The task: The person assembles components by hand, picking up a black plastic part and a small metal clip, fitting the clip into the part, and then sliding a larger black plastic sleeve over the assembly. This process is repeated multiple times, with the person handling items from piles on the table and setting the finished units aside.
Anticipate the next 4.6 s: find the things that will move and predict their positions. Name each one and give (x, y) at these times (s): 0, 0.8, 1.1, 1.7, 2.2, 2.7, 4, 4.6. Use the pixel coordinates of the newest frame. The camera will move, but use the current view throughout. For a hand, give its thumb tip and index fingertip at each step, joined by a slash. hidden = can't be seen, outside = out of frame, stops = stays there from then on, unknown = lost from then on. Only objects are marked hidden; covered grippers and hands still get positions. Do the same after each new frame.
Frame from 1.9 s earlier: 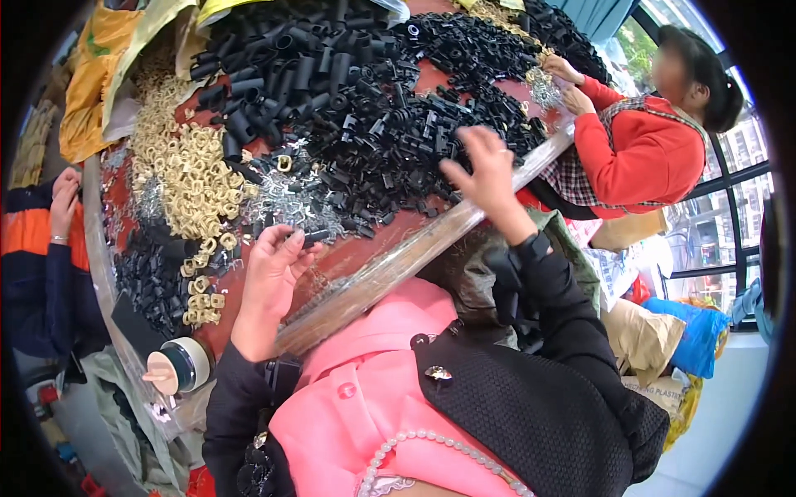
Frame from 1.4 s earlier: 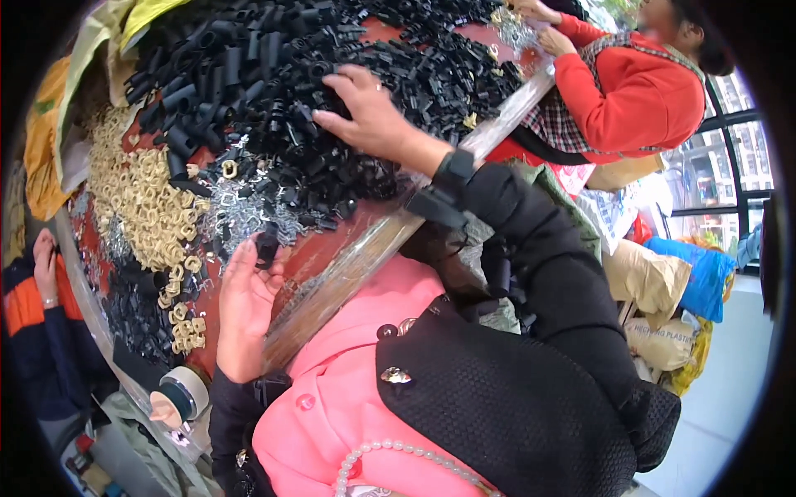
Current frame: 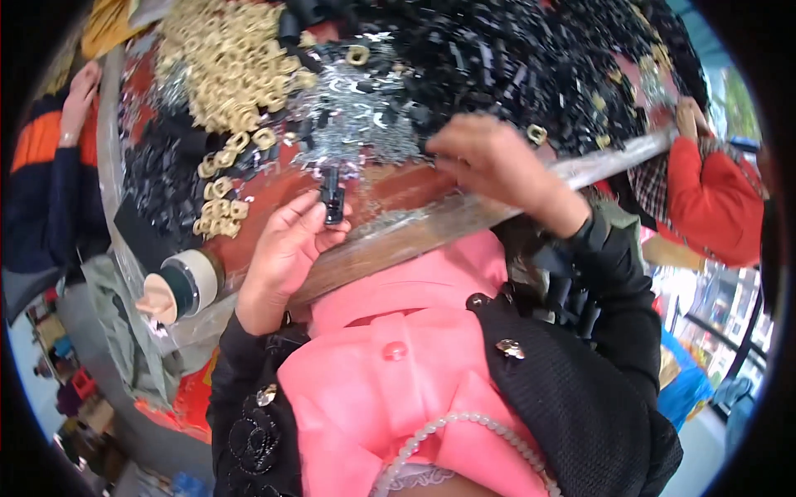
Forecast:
black plastic inner part: (332, 199) (319, 207) (301, 202) (251, 181) (315, 157) (369, 183) (315, 170) (307, 162)
left hand: (316, 205)/(334, 191) (332, 218)/(340, 199) (333, 200)/(327, 189) (260, 168)/(276, 167) (315, 150)/(342, 135) (339, 179)/(364, 165) (304, 184)/(321, 171) (303, 176)/(316, 160)
right hand: (447, 161)/(437, 147) (366, 192)/(363, 186) (333, 197)/(326, 191) (283, 181)/(283, 175) (352, 157)/(359, 153) (390, 193)/(391, 181) (373, 126)/(365, 114) (356, 120)/(369, 117)

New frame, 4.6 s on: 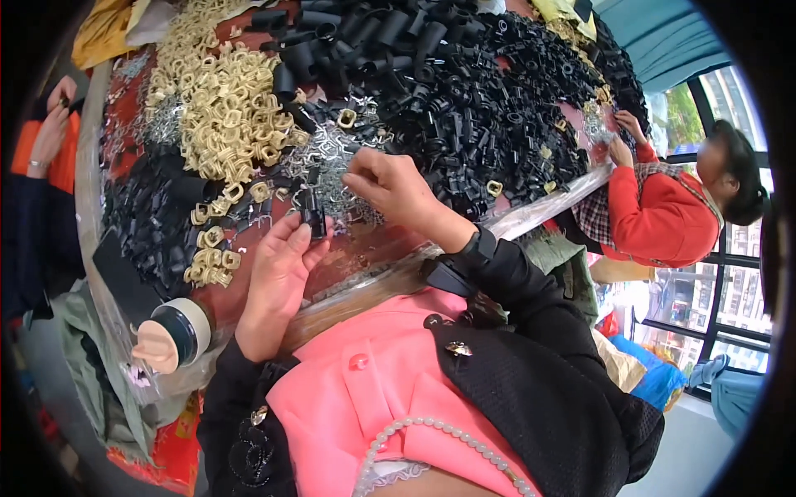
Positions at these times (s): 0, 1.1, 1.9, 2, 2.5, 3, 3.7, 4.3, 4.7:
black plastic inner part: (312, 214) (335, 220) (322, 220) (320, 218) (313, 204) (326, 210) (342, 265) (328, 218) (333, 205)
beige square plastic ring: (347, 118) (347, 118) (347, 118) (352, 115) (341, 200) (350, 207) (349, 260) (334, 228) (340, 220)
small metal clip: (345, 186) (339, 233) hidden hidden hidden hidden hidden hidden hidden
left hand: (310, 227)/(319, 213) (315, 233)/(330, 219) (315, 235)/(325, 222) (311, 234)/(322, 221) (303, 219)/(318, 203) (308, 223)/(326, 209) (322, 247)/(348, 253) (318, 231)/(329, 221) (326, 225)/(335, 210)
right hand: (355, 178)/(366, 176) (352, 229)/(355, 223) (353, 187)/(354, 177) (362, 119)/(364, 112) (353, 194)/(341, 182) (357, 211)/(346, 192) (358, 264)/(335, 248) (370, 147)/(360, 132) (359, 195)/(348, 181)

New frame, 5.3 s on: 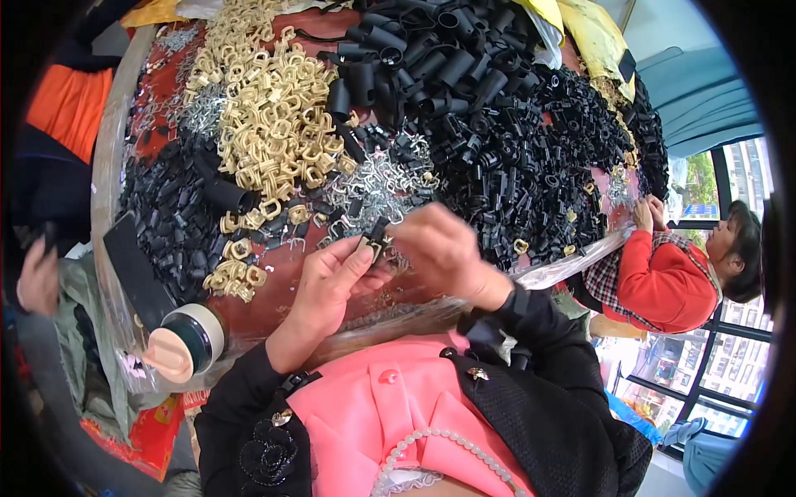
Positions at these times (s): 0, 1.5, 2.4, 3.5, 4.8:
black plastic inner part: (376, 240) (367, 266) (381, 273) (379, 259) hidden
black plastic sleeve: hidden (406, 265) (409, 286) (400, 276) hidden
left hand: (363, 251)/(377, 244) (372, 263)/(375, 247) (391, 289)/(384, 243) (388, 283)/(378, 237) (469, 204)/(459, 192)
right hand: (405, 240)/(396, 227) (423, 246)/(388, 211) (438, 335)/(371, 247) (434, 294)/(372, 225) (510, 300)/(512, 287)

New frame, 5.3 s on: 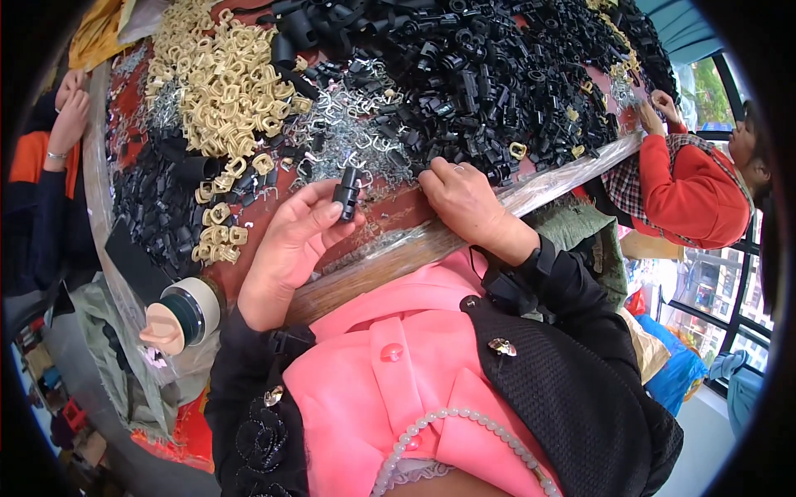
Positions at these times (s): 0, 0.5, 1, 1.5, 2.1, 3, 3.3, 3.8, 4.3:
black plastic inner part: (347, 195) (368, 199) (318, 202) (277, 187) (347, 195) (353, 211) (337, 202) (281, 199) (281, 191)
left hand: (337, 200)/(347, 189) (387, 216)/(378, 193) (349, 201)/(343, 193) (298, 180)/(300, 173) (336, 190)/(351, 172) (349, 215)/(370, 207) (323, 213)/(341, 201) (269, 216)/(282, 203) (269, 207)/(284, 194)
right hand: (433, 191)/(433, 186) (396, 193)/(392, 186) (370, 194)/(370, 185) (332, 182)/(331, 179) (381, 195)/(375, 193) (369, 221)/(372, 217) (345, 213)/(343, 209) (320, 153)/(317, 152) (345, 182)/(338, 172)

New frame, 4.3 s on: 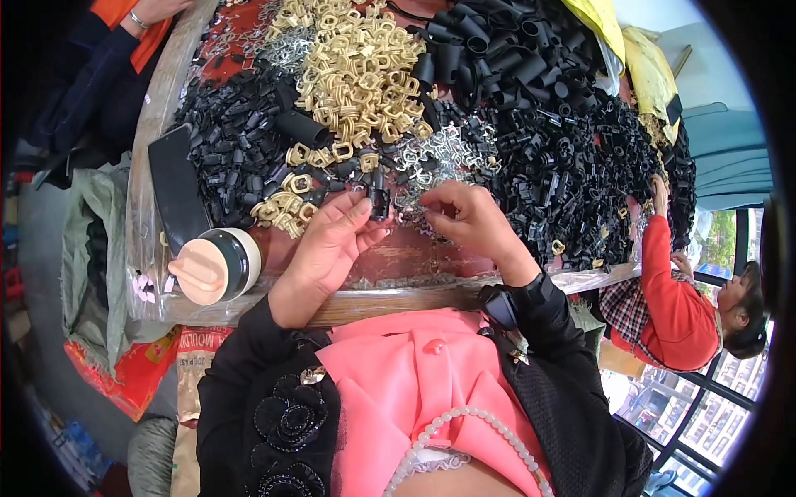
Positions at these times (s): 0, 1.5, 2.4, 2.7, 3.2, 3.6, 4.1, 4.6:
black plastic inner part: (378, 196) (400, 203) (399, 206) (409, 213) (385, 193) (392, 199) (398, 200) (400, 201)
left hand: (363, 205)/(377, 200) (384, 211)/(397, 199) (381, 214)/(398, 206) (390, 221)/(407, 211) (391, 210)/(383, 178) (378, 204)/(390, 198) (382, 208)/(396, 197) (381, 209)/(395, 203)
right hand: (430, 216)/(427, 204) (427, 206)/(423, 212) (434, 216)/(432, 218) (430, 221)/(438, 218) (457, 206)/(458, 202) (420, 233)/(411, 213) (409, 239)/(401, 214) (431, 230)/(428, 214)

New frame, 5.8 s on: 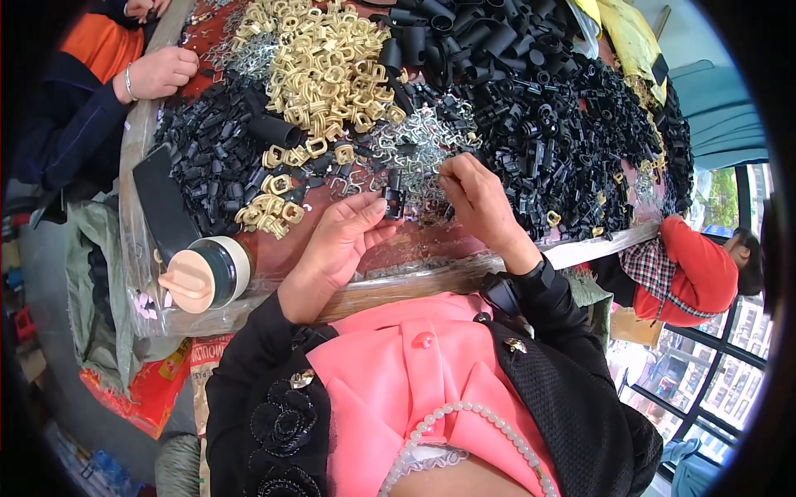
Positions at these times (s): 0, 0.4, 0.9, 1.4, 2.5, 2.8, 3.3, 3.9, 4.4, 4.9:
black plastic inner part: (393, 196) (399, 192) (401, 196) (382, 187) (397, 202) (401, 204) (407, 210) (351, 201) (363, 200) (384, 206)
beige square plastic ring: (345, 154) (345, 154) (345, 154) (345, 154) (345, 154) (345, 154) (345, 154) (345, 154) (391, 177) (387, 214)
small metal clip: hidden (424, 203) (415, 208) (414, 203) (415, 209) (406, 211) hidden hidden hidden hidden
left hand: (376, 202)/(390, 199) (378, 199)/(398, 192) (383, 205)/(399, 195) (364, 197)/(383, 185) (378, 209)/(396, 200) (382, 211)/(399, 205) (389, 218)/(403, 213) (343, 216)/(354, 204) (349, 214)/(358, 203) (374, 224)/(384, 215)
right hand: (444, 180)/(447, 174) (439, 190)/(435, 197) (421, 205)/(422, 210) (421, 204)/(421, 212) (425, 210)/(427, 211) (418, 215)/(426, 208) (424, 233)/(424, 226) (374, 182)/(377, 173) (395, 176)/(391, 181) (396, 215)/(399, 215)

